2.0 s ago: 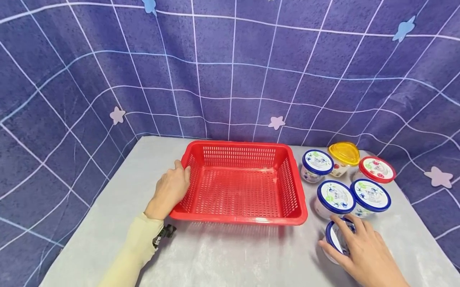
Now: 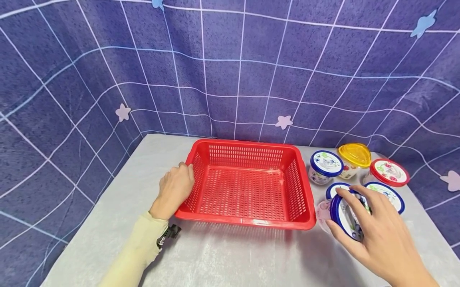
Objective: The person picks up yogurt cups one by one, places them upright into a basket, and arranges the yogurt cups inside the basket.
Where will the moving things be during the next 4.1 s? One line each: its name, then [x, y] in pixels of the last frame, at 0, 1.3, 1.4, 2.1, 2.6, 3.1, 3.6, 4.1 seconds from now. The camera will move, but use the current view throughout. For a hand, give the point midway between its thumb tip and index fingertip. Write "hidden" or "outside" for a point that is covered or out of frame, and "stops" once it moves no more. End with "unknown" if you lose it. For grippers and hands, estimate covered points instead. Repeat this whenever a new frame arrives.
blue-lidded yogurt cup: [344, 214] [306, 182] [304, 180] [294, 164] [288, 159] [282, 160] [279, 164] [276, 166]
right hand: [328, 206] [292, 179] [288, 176] [280, 160] [275, 156] [269, 157] [264, 160] [260, 163]

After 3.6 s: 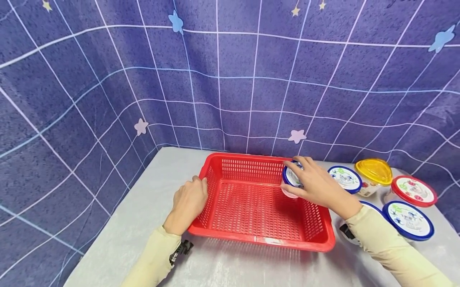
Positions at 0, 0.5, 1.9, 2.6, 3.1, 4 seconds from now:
right hand: [278, 175] [274, 178] [286, 186] [304, 191] [324, 194] [337, 203]

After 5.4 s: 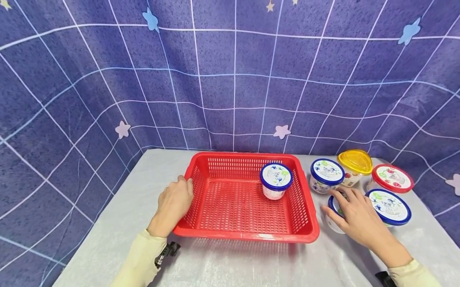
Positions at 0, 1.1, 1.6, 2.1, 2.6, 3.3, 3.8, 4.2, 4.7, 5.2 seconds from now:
blue-lidded yogurt cup: [343, 211] [346, 206] [346, 202] [350, 200] [346, 199] [342, 195] [336, 193] [321, 196] [308, 197] [297, 202]
right hand: [321, 201] [325, 195] [326, 191] [330, 190] [328, 189] [323, 186] [316, 186] [302, 191] [288, 195] [275, 198]

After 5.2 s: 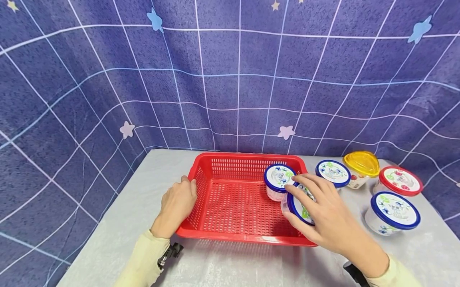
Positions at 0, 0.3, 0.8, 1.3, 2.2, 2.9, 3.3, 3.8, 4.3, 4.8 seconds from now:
blue-lidded yogurt cup: [303, 205] [297, 206] [292, 209] [288, 210] [286, 210] stops
right hand: [280, 200] [274, 203] [270, 205] [263, 205] [260, 208] [265, 205] [288, 203] [315, 188] [339, 183] [357, 190]

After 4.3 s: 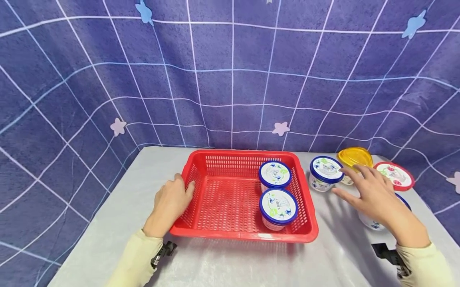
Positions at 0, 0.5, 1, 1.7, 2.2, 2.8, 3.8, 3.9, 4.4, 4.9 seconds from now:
blue-lidded yogurt cup: [382, 212] [382, 212] [379, 208] [379, 209] [378, 210] [375, 211] [347, 199] [344, 197] [320, 183] [293, 175]
right hand: [333, 179] [351, 186] [353, 192] [356, 196] [356, 195] [354, 196] [326, 187] [324, 185] [307, 175] [282, 169]

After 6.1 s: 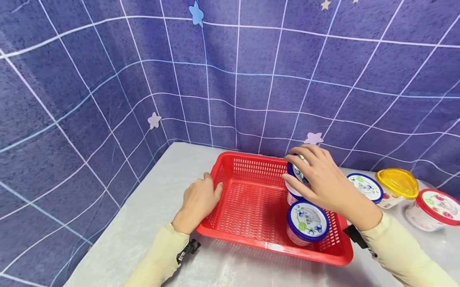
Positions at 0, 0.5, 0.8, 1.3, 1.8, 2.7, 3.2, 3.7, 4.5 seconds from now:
blue-lidded yogurt cup: [300, 173] [286, 165] [281, 165] [271, 170] [265, 176] [267, 187] stops
right hand: [279, 168] [265, 160] [260, 161] [250, 166] [245, 174] [247, 185] [271, 181] [304, 182] [336, 185]

